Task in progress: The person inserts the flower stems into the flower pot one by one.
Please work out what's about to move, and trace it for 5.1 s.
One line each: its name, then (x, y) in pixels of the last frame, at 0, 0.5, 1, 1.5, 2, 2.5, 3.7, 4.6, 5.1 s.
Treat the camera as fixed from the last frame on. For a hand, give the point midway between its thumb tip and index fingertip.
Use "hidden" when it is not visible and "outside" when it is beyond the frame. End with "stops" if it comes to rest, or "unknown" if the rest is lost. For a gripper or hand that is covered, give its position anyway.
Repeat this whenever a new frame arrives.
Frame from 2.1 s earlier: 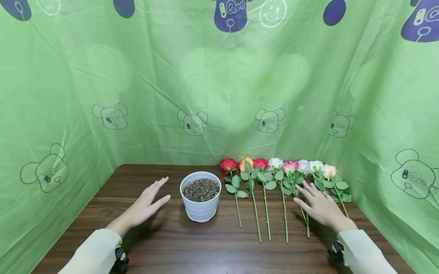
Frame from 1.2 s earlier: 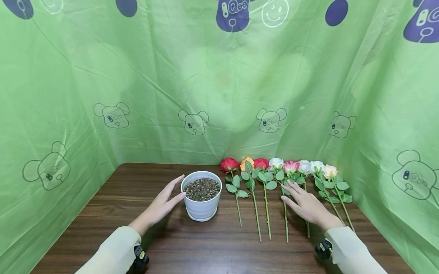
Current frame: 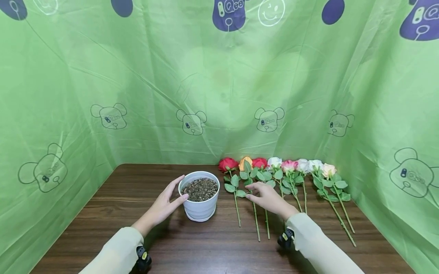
red rose with short leafy stem: (233, 185) (233, 185) (233, 185) (232, 185) (232, 181) (233, 172) (222, 137) (201, 129) (194, 141)
right hand: (245, 193) (236, 196) (233, 204) (234, 203) (234, 199) (235, 192) (222, 163) (197, 161) (188, 168)

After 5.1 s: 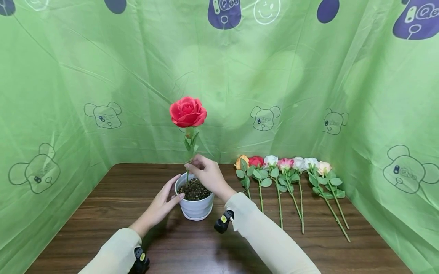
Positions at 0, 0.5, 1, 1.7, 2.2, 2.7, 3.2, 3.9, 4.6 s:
red rose with short leafy stem: (190, 139) (184, 143) (182, 145) (181, 146) stops
right hand: (184, 167) (180, 170) (180, 174) (180, 178) stops

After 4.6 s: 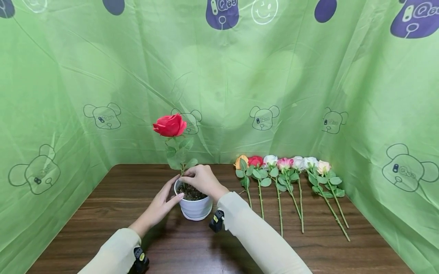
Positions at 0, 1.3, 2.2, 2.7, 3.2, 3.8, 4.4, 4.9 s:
orange rose: (246, 182) (246, 182) (246, 182) (246, 182) (245, 183) (243, 176) (242, 165) (240, 152)
right hand: (178, 180) (213, 176) (245, 194) (249, 202) (248, 204) (247, 201) (245, 193) (241, 181)

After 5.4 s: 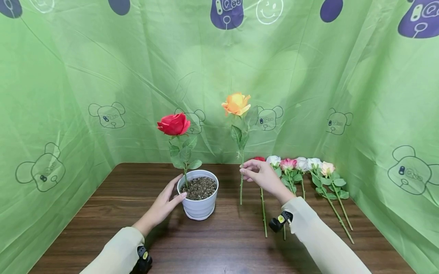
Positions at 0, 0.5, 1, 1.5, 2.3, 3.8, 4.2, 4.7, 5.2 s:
orange rose: (240, 135) (233, 119) (227, 110) (214, 115) (202, 120) (192, 132) (192, 137) (191, 137) (186, 140)
right hand: (240, 171) (227, 157) (212, 149) (200, 151) (193, 156) (192, 166) (191, 167) (190, 169) (190, 172)

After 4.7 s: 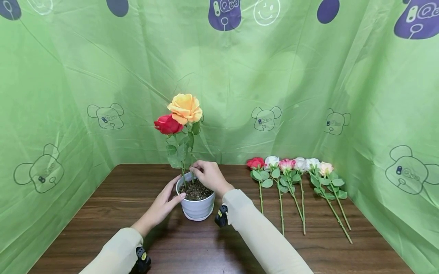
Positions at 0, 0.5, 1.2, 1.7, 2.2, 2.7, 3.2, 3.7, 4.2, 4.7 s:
right hand: (189, 170) (189, 173) (187, 172) (188, 173) (188, 174) (187, 173) (191, 171) (201, 169) (215, 173) (236, 183)

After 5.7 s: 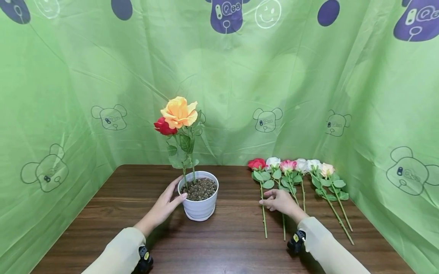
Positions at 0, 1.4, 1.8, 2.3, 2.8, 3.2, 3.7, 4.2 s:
red rose with long stem: (261, 186) (259, 174) (255, 163) (253, 149) (243, 133) (232, 119) (222, 109) (209, 112)
right hand: (262, 200) (260, 198) (257, 192) (251, 182) (238, 169) (227, 158) (215, 149) (205, 149)

